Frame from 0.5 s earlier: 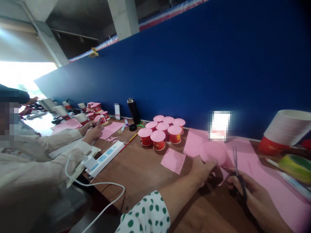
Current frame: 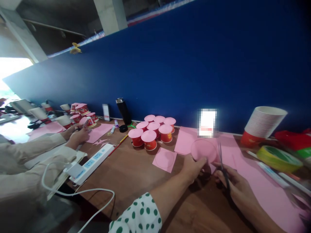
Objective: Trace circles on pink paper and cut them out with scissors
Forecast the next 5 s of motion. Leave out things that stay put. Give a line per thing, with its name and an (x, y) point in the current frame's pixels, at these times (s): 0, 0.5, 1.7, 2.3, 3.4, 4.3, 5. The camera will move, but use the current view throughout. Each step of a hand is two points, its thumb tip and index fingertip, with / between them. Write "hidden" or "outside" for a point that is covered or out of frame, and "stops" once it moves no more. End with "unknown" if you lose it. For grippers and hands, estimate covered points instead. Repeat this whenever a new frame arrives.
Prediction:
pink paper circle: (203, 150) (203, 150) (203, 151) (203, 151) (196, 147) (193, 145) (199, 150)
black-handled scissors: (222, 166) (221, 166) (220, 166) (220, 166) (216, 167) (213, 167) (215, 170)
left hand: (207, 158)/(206, 162) (206, 156)/(205, 160) (206, 156)/(204, 161) (206, 157)/(204, 161) (201, 151)/(198, 153) (199, 149)/(198, 152) (205, 154)/(204, 158)
right hand: (215, 172)/(213, 164) (215, 172)/(212, 163) (216, 171)/(212, 163) (215, 171)/(212, 163) (212, 174)/(208, 164) stops

